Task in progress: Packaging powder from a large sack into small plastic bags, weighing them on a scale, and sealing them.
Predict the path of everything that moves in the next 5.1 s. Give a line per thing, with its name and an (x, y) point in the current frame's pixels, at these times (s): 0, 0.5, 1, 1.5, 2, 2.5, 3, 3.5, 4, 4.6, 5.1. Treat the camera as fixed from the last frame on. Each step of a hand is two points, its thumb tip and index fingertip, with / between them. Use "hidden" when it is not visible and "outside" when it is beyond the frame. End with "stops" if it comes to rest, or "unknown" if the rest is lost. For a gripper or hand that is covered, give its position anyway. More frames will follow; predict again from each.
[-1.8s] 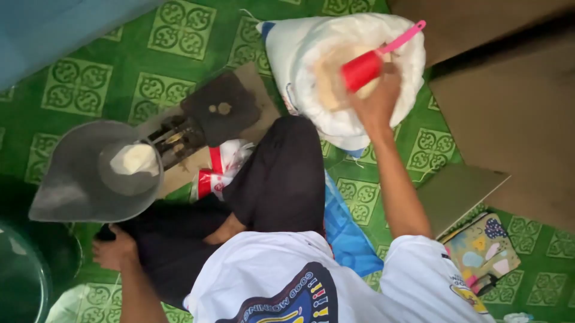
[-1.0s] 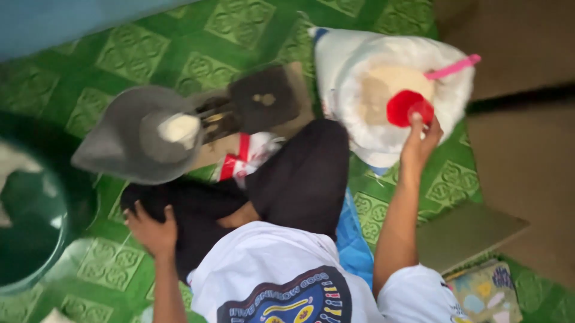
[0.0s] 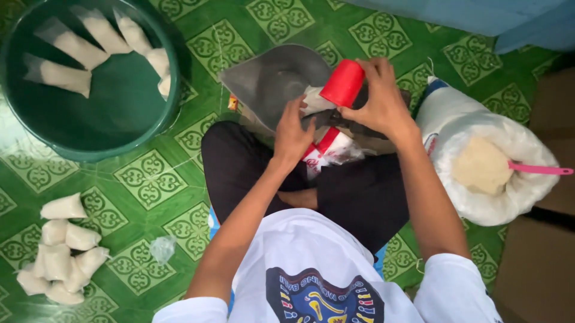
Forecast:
red plastic cup: (343, 83) (335, 81) (332, 85) (338, 85) (344, 81) (377, 87) (401, 113) (402, 119) (400, 120) (397, 122) (394, 125)
small clear plastic bag of powder: (315, 100) (317, 101) (318, 103) (317, 100) (320, 99) (322, 97) (326, 97) (331, 100) (328, 96) (326, 97) (319, 99)
left hand: (314, 119)/(306, 98) (316, 109)/(313, 95) (318, 106)/(306, 101) (317, 106)/(307, 97) (315, 106)/(308, 96) (321, 89)/(317, 75) (319, 76)/(317, 80) (324, 80)/(332, 85) (318, 105)/(317, 103) (318, 120)/(321, 104) (304, 158)/(301, 126)
right hand: (341, 110)/(356, 62) (334, 105)/(347, 60) (329, 106)/(340, 69) (339, 95)/(348, 68) (352, 79)/(359, 64) (386, 83)/(389, 81) (413, 110)/(416, 106) (414, 117)/(414, 116) (412, 119)/(412, 117) (402, 120)/(412, 121) (401, 121)/(410, 122)

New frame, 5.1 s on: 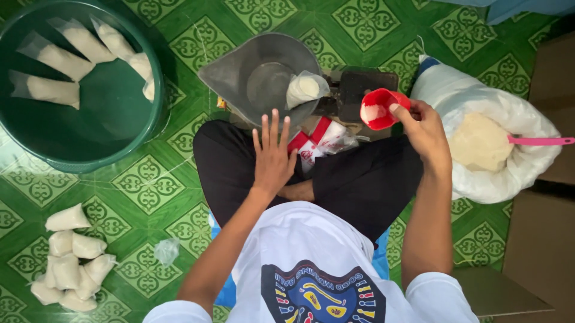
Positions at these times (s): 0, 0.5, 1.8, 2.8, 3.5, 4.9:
left hand: (296, 150)/(289, 118) (296, 156)/(293, 125) (295, 159)/(291, 127) (295, 159)/(291, 128) (295, 160)/(290, 129) (299, 187)/(300, 157)

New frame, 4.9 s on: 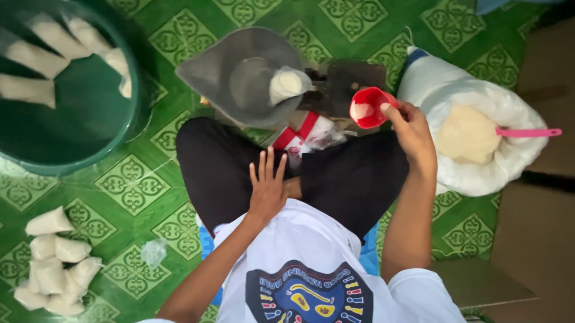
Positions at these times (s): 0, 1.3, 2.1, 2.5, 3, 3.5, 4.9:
red plastic cup: (372, 107) (499, 130) (409, 91) (321, 64) (302, 65) (298, 68) (313, 63)
left hand: (287, 186)/(286, 156) (288, 198)/(280, 193) (308, 179)/(307, 170) (288, 125)/(284, 104) (288, 99)/(280, 79) (286, 97)/(277, 80) (268, 95)/(271, 73)
right hand: (380, 102)/(385, 104) (473, 135)/(526, 129) (414, 97)/(434, 80) (318, 86)/(337, 41) (301, 87)/(314, 38) (297, 88)/(307, 47) (314, 59)/(329, 39)

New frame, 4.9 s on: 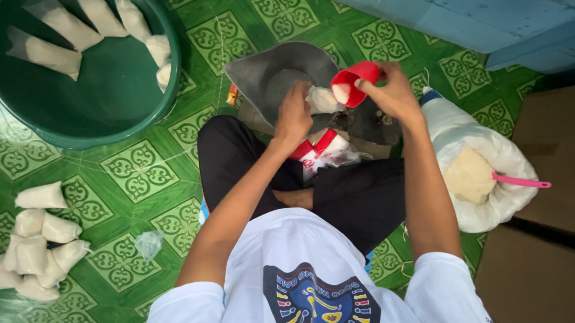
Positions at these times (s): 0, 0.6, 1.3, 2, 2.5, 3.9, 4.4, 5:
red plastic cup: (355, 83) (390, 101) (399, 109) (396, 110) (398, 111) (389, 110) (388, 110) (375, 91)
small clear plastic bag of powder: (323, 100) (331, 100) (335, 97) (336, 95) (323, 98) stops
left hand: (303, 105)/(310, 86) (321, 92)/(320, 89) (337, 122)/(335, 102) (347, 115)/(338, 99) (326, 111)/(328, 96) (302, 166)/(301, 148) (302, 167)/(302, 147) (269, 180)/(263, 161)
right hand: (359, 81)/(372, 65) (389, 98)/(405, 94) (398, 104)/(413, 102) (397, 108)/(412, 106) (406, 109)/(411, 106) (392, 108)/(408, 105) (390, 107)/(404, 104) (375, 96)/(391, 79)

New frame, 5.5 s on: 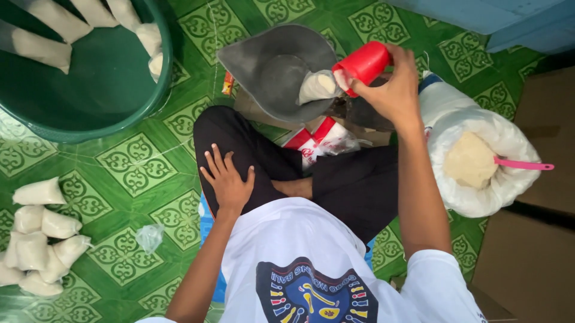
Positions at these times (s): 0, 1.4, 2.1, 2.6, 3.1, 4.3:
right hand: (349, 80)/(380, 46) (344, 81)/(377, 41) (340, 79)/(376, 42) (343, 83)/(377, 44) (344, 85)/(376, 46) (364, 77)/(389, 51)

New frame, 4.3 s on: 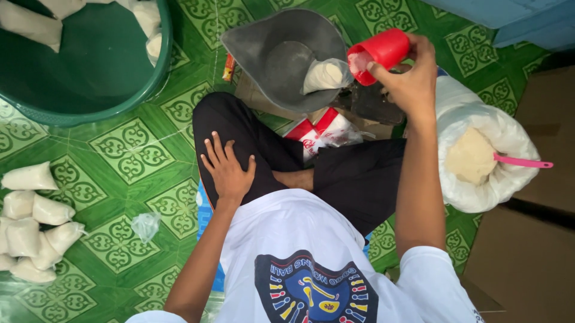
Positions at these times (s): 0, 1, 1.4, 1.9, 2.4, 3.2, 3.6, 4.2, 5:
red plastic cup: (378, 56) (367, 53) (367, 53) (374, 56) (389, 59) (390, 60) (390, 61) (389, 62) (365, 55)
right hand: (375, 65)/(401, 39) (352, 76)/(388, 36) (351, 76)/(386, 36) (364, 69)/(397, 40) (390, 67)/(412, 44) (391, 68)/(413, 47) (391, 69)/(412, 47) (387, 69)/(413, 47) (351, 78)/(386, 39)

